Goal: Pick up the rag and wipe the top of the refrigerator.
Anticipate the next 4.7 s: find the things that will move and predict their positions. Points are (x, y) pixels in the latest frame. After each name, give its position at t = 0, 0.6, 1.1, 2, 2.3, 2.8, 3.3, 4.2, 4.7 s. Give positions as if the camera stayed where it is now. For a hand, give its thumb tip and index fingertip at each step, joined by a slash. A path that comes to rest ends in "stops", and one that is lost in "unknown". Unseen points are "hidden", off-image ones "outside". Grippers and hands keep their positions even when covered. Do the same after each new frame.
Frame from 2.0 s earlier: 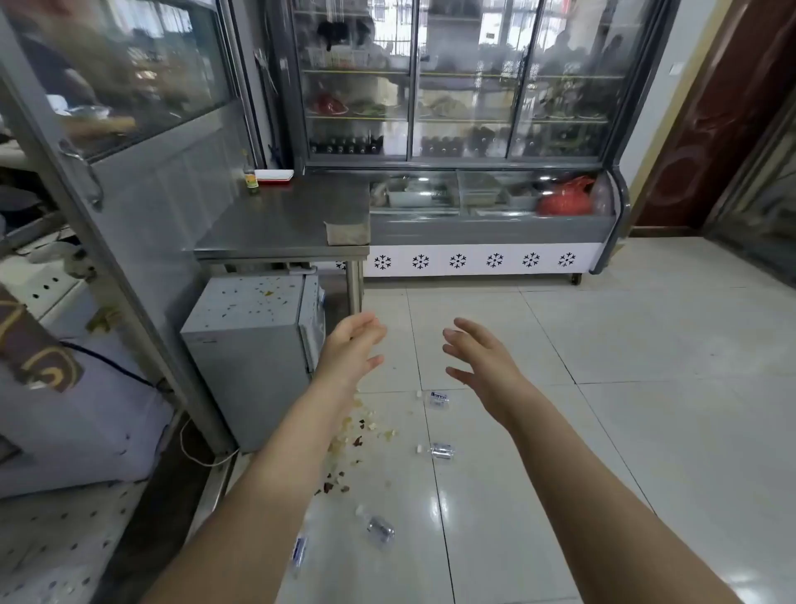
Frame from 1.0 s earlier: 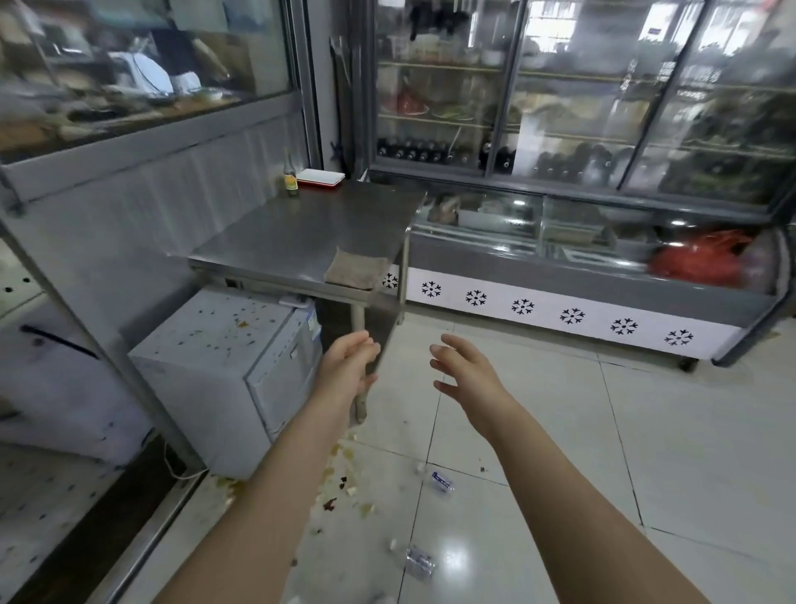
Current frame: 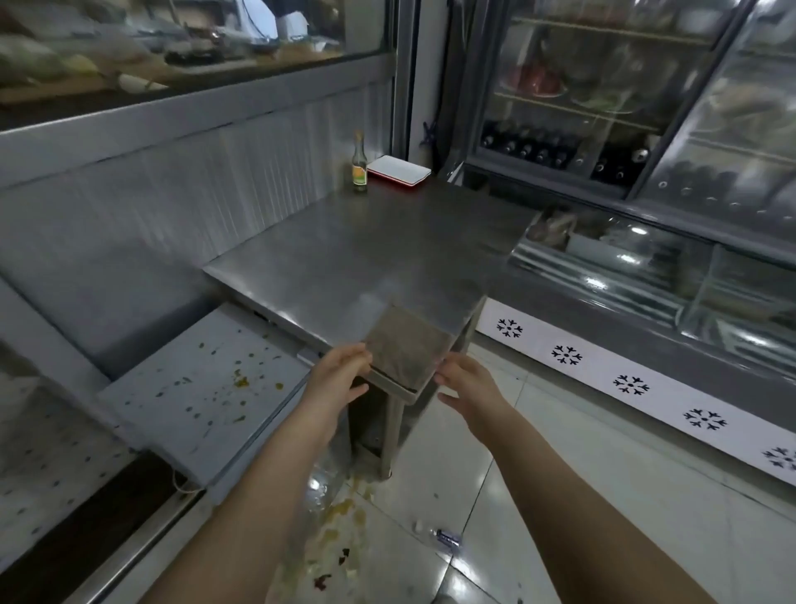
gray-brown rag: (407, 345) (407, 345) (398, 347) (384, 362) (381, 366) (375, 371) (416, 404) outside outside
left hand: (367, 355)/(367, 348) (386, 328)/(382, 322) (363, 342)/(365, 338) (357, 365)/(356, 360) (358, 370)/(357, 366) (332, 366)/(333, 360) (346, 386)/(344, 376) outside outside
right hand: (433, 364)/(434, 358) (433, 334)/(439, 333) (419, 342)/(429, 345) (405, 365)/(405, 356) (392, 370)/(406, 363) (374, 364)/(384, 361) (415, 398)/(438, 379) outside outside

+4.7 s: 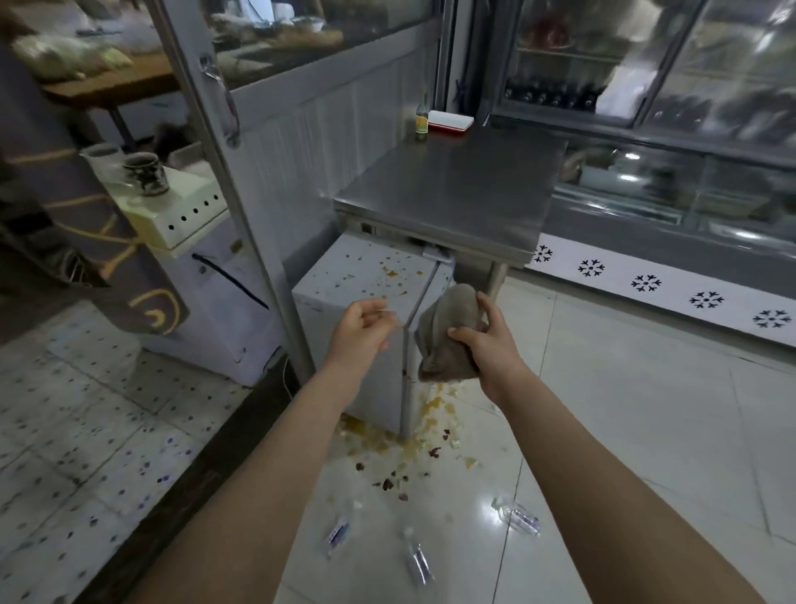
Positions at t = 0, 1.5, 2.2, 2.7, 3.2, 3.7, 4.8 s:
gray-brown rag: (449, 334) (368, 270) (353, 255) (357, 261) (359, 259) (366, 257) (382, 256)
left hand: (393, 311)/(388, 303) (338, 250)/(340, 246) (338, 250)/(346, 245) (340, 256)/(347, 244) (341, 259)/(347, 248) (346, 258)/(350, 246) (355, 252)/(350, 251)
right hand: (449, 330)/(472, 290) (369, 265)/(386, 253) (357, 255)/(369, 244) (346, 278)/(353, 266) (352, 261)/(361, 259) (358, 252)/(368, 250) (375, 253)/(383, 258)

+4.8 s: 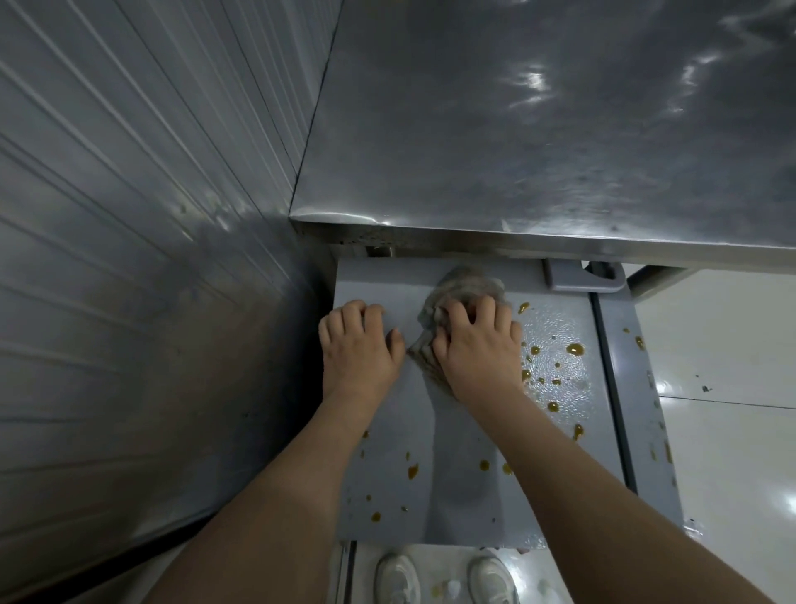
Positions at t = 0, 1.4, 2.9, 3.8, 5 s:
gray-brown rag: (460, 324) (484, 320) (499, 327) (529, 343) (554, 357)
left hand: (394, 334)/(373, 323) (391, 333)/(369, 317) (395, 329)/(373, 308) (455, 336)/(433, 317) (451, 332)/(431, 314)
right hand: (446, 328)/(457, 320) (464, 323)/(476, 313) (482, 322)/(498, 304) (504, 331)/(531, 335) (535, 334)/(560, 343)

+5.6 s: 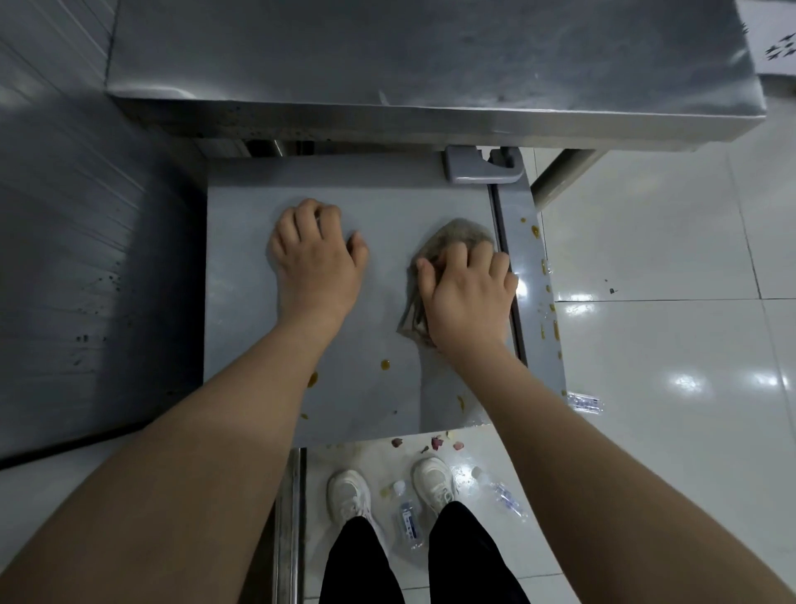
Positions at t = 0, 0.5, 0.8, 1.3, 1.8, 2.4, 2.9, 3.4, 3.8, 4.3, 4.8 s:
gray-brown rag: (448, 280) (439, 289) (441, 306) (423, 374) (380, 356) (359, 322) (357, 340) (275, 391) (272, 374) (277, 348) (284, 338)
left hand: (351, 237)/(326, 219) (353, 239)/(328, 225) (346, 238)/(332, 221) (326, 305)/(313, 281) (309, 309)/(308, 285) (310, 308)/(305, 285) (291, 315)/(289, 293) (186, 398)/(174, 354) (205, 418)/(202, 387) (206, 433)/(202, 393) (217, 443)/(204, 406)
right hand: (428, 260)/(452, 275) (414, 273)/(444, 284) (424, 280)/(447, 280) (391, 375)/(421, 372) (351, 349)/(383, 350) (330, 315)/(363, 312) (331, 317)/(364, 320) (232, 351)/(261, 355) (237, 393)/(260, 376) (248, 364)/(273, 349) (244, 345)/(272, 323)

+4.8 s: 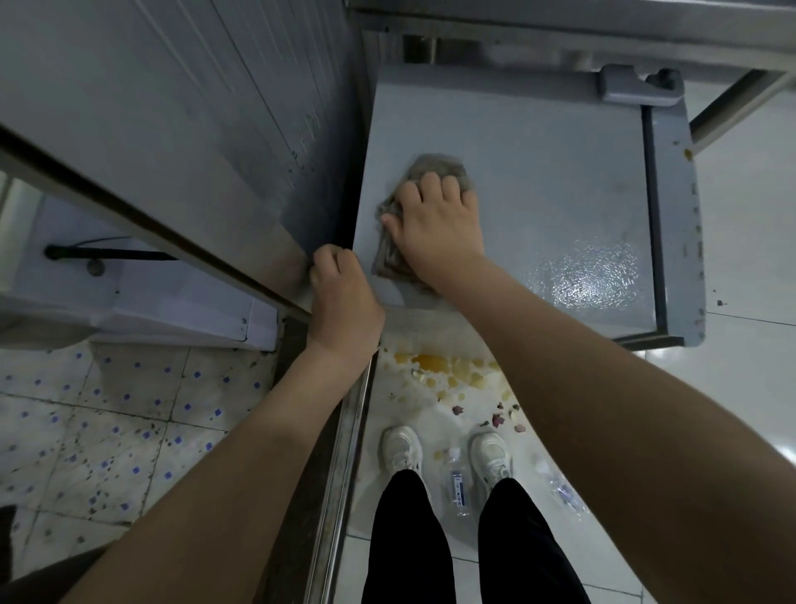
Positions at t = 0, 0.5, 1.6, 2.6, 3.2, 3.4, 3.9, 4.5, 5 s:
gray-brown rag: (423, 218) (493, 239) (557, 242) (578, 220) (685, 245) (683, 295) (659, 277) (657, 238) (643, 149)
left hand: (355, 294)/(349, 261) (410, 233)/(400, 219) (487, 207)/(456, 207) (482, 207)/(455, 205) (538, 202)/(523, 188) (594, 194)/(577, 176) (608, 178)/(590, 167) (601, 183)/(585, 171) (596, 184)/(584, 173)
right hand: (391, 215)/(414, 205) (463, 225)/(487, 228) (523, 227)/(549, 236) (541, 200)/(571, 206) (663, 199)/(694, 209) (688, 270)/(704, 277) (658, 250)/(668, 257) (656, 214)/(657, 214) (649, 117)/(670, 117)

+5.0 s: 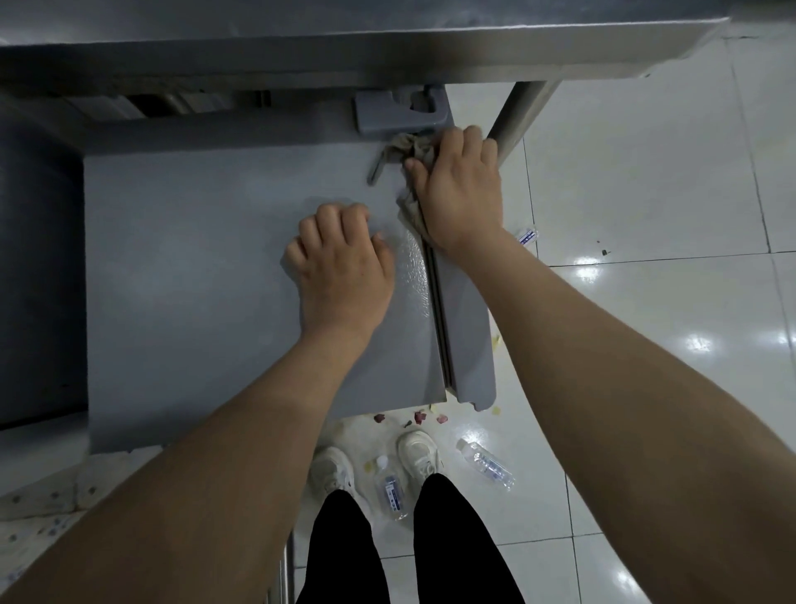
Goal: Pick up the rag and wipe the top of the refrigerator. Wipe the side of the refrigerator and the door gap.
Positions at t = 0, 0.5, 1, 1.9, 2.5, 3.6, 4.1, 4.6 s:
gray-brown rag: (423, 181) (427, 208) (434, 231) (434, 242) (440, 273) (413, 468) outside (276, 587)
left hand: (370, 240)/(358, 227) (368, 242)/(357, 226) (367, 242)/(357, 229) (363, 243)/(352, 233) (367, 250)/(355, 238) (194, 464)/(191, 413) outside (176, 564)/(163, 535)
right hand: (414, 149)/(443, 140) (418, 186)/(444, 193) (427, 216)/(453, 225) (426, 217)/(449, 228) (432, 252)/(455, 259) (386, 426)/(391, 399) (351, 601)/outside (265, 535)/(281, 592)

